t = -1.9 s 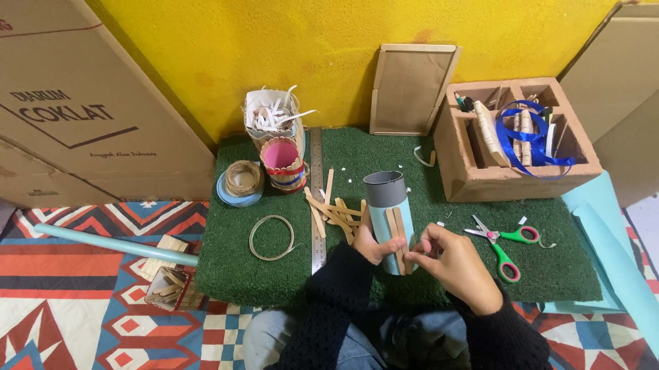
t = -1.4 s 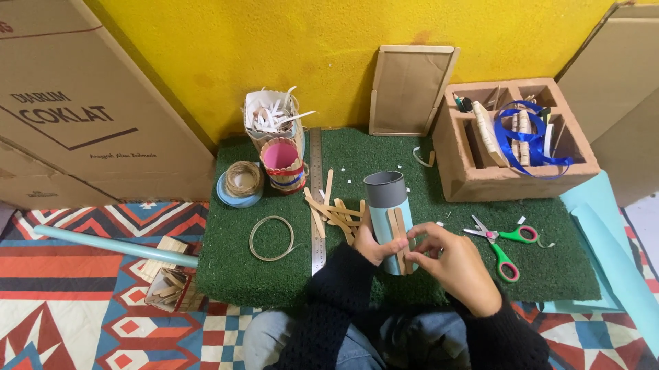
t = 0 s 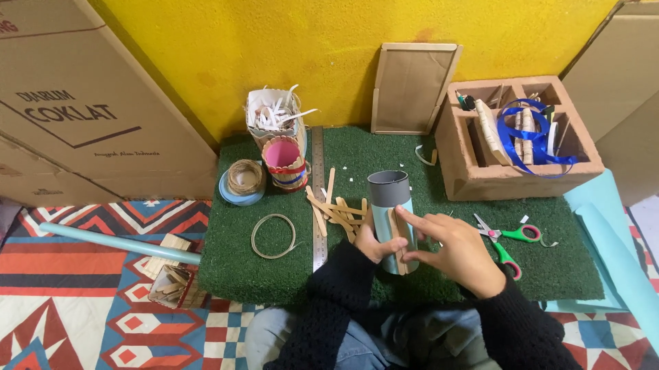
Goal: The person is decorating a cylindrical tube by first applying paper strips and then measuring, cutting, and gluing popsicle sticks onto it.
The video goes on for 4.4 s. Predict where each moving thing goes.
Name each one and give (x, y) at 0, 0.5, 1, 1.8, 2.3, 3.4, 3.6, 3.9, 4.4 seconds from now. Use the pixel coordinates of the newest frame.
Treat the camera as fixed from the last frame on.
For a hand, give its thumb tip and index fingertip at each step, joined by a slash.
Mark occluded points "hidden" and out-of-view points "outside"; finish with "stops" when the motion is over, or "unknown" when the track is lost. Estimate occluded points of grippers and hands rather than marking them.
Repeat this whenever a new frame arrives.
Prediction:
gray tube wrapped in blue paper: (394, 222) (394, 222) (396, 223) (393, 223) (394, 225) (406, 236) (407, 235) (405, 230) (396, 218)
left hand: (414, 242)/(393, 198) (395, 220)/(384, 194) (396, 230)/(394, 198) (413, 242)/(394, 199) (417, 240)/(398, 203) (419, 256)/(403, 211) (421, 265)/(405, 215) (417, 273)/(404, 229) (420, 250)/(390, 203)
right hand: (407, 259)/(399, 211) (402, 262)/(404, 206) (408, 259)/(406, 209) (399, 263)/(397, 211) (398, 271)/(417, 201) (410, 247)/(419, 205) (412, 254)/(416, 214) (413, 259)/(416, 219) (407, 259)/(414, 214)

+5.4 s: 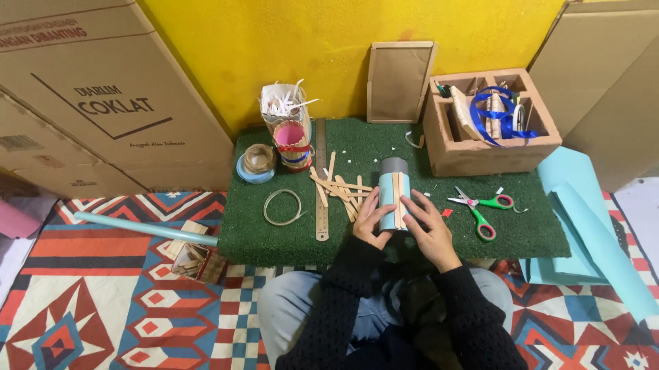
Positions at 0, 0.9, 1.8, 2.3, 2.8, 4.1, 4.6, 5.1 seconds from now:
thin roll of tape: (283, 207) (283, 207) (283, 207) (283, 207) (283, 207) (257, 205) (322, 252) (382, 268)
wooden popsicle stick: hidden hidden hidden hidden hidden (326, 179) (429, 190) (415, 217)
left hand: (397, 225)/(398, 206) (382, 198)/(384, 179) (390, 194)/(388, 181) (390, 213)/(383, 180) (388, 219)/(380, 198) (268, 219)/(269, 219) (330, 278)/(322, 265) (383, 288)/(381, 281)
right hand: (405, 219)/(402, 199) (399, 201)/(396, 180) (395, 183)/(395, 176) (394, 205)/(399, 179) (397, 190)/(409, 168) (344, 190)/(345, 191) (440, 222)/(439, 209) (418, 231)/(435, 225)

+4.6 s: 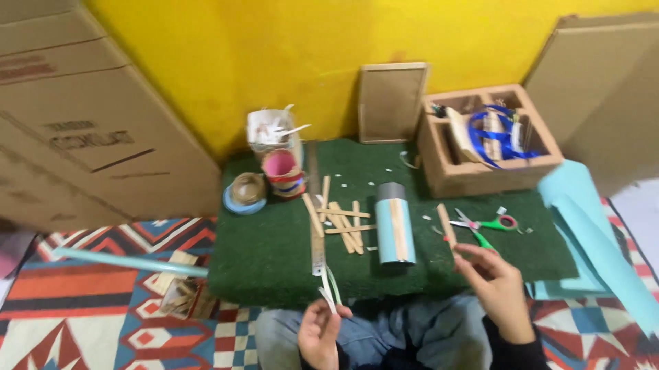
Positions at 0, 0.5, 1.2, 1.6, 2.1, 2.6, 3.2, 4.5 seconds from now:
thin roll of tape: (329, 290) (394, 309) (401, 303) (398, 312) (383, 305) (384, 294) (374, 292) (309, 246)
green-handled scissors: (481, 229) (481, 229) (481, 229) (481, 229) (498, 243) (501, 246) (448, 319) (433, 298)
wooden popsicle stick: (448, 229) (431, 255) (438, 259) stops
left hand: (338, 318)/(329, 303) (395, 332)/(392, 323) (411, 334)/(407, 327) (406, 328)/(407, 319) (384, 316)/(387, 309) (382, 302)/(383, 295) (383, 290)/(384, 289) (319, 255)/(323, 243)
right hand: (460, 265)/(458, 250) (434, 272)/(452, 265) (422, 310)/(422, 303) (425, 318)/(426, 308) (494, 266)/(495, 246) (505, 271)/(514, 242) (437, 351)/(439, 300) (422, 324)/(432, 299)

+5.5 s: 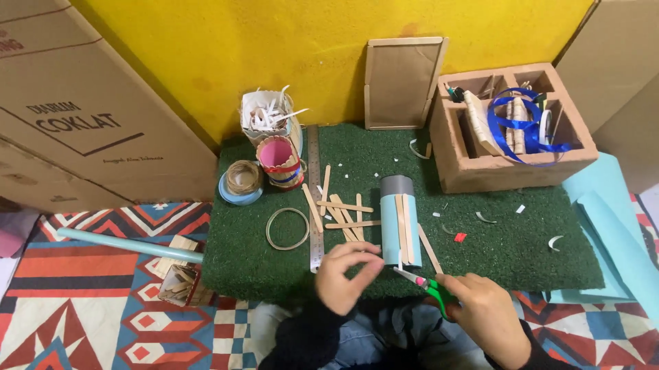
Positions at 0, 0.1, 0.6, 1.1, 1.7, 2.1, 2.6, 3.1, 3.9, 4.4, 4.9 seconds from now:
green-handled scissors: (426, 286) (427, 288) (444, 282) (473, 231) stops
wooden popsicle stick: (429, 249) (429, 249) (429, 249) (429, 249) (429, 249) (430, 248) (437, 288) (429, 286) stops
small white tape piece: (399, 261) (398, 268) (363, 253) (402, 276) (439, 291) (452, 282) (469, 271) (437, 287) (425, 281) stops
left hand: (381, 267)/(381, 264) (398, 271)/(395, 267) (364, 258)/(366, 255) (389, 297)/(397, 273) (431, 327)/(434, 293) (425, 327)/(421, 291) (433, 297)/(437, 286) (423, 297)/(425, 285) stops
right hand: (451, 309)/(440, 280) (449, 309)/(439, 280) (467, 301)/(456, 283) (494, 247)/(492, 238) (448, 300)/(447, 298) (435, 263)/(443, 241) (446, 299)/(466, 275) (442, 296)/(437, 295) (431, 292)/(431, 294) stops

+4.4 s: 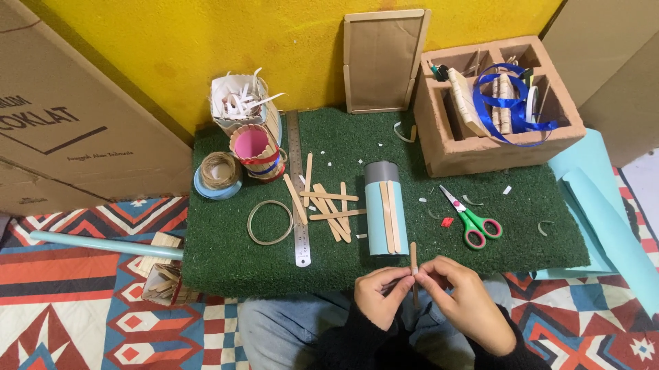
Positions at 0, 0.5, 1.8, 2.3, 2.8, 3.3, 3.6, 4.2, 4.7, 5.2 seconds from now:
thin roll of tape: (270, 222) (270, 222) (270, 222) (270, 222) (270, 222) (270, 222) (270, 222) (270, 222) (270, 222) (254, 217)
wooden popsicle stick: (414, 275) (414, 275) (416, 284) (414, 282) (415, 283) (412, 279) (412, 281) (411, 282) (438, 237) (422, 219)
small white tape piece: (414, 270) (414, 270) hidden hidden (415, 281) (410, 282) (410, 285) (425, 259) (437, 239) (423, 220)
left hand: (410, 283)/(412, 272) (410, 283)/(411, 271) (412, 293)/(414, 281) (411, 294)/(412, 279) (412, 296)/(420, 277) (410, 296)/(413, 277) (409, 296)/(412, 279) (409, 294)/(416, 301) (349, 271)/(350, 265) (290, 217)/(297, 202)
right hand: (421, 280)/(420, 281) (420, 279)/(422, 282) (415, 272)/(411, 264) (414, 271)/(412, 275) (418, 266)/(414, 272) (414, 274)/(414, 279) (413, 281)/(413, 282) (412, 285)/(413, 288) (445, 228)/(443, 222) (425, 212)/(426, 205)

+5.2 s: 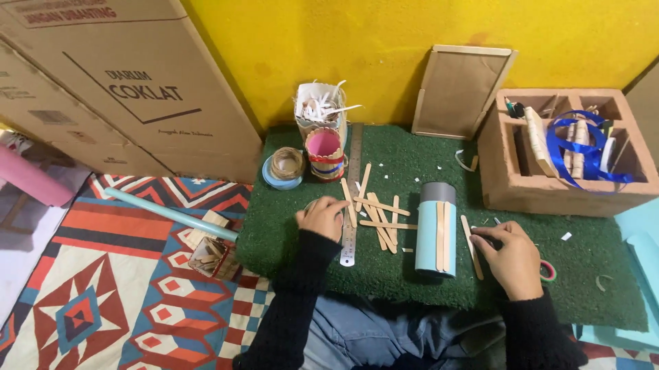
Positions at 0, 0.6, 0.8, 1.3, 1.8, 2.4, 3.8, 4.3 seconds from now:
thin roll of tape: (311, 209) (331, 222) (338, 227) (324, 214) (407, 291) (406, 304) (373, 295) (319, 223)
green-handled scissors: (546, 269) (546, 269) (532, 253) (524, 259) (480, 313) (474, 316) (459, 325) (469, 306)
small white tape piece: hidden hidden hidden hidden hidden hidden (441, 286) (430, 277)
left hand: (340, 217)/(349, 205) (341, 218)/(352, 214) (343, 217)/(344, 207) (326, 234)/(326, 226) (412, 326)/(407, 310) (413, 324)/(415, 316) (383, 303)/(379, 300) (343, 245)/(344, 234)
right hand: (475, 241)/(477, 234) (536, 258)/(535, 250) (520, 273)/(519, 264) (528, 283)/(543, 269) (440, 322)/(466, 301) (435, 319)/(458, 303) (437, 345)/(454, 321) (462, 317)/(466, 297)

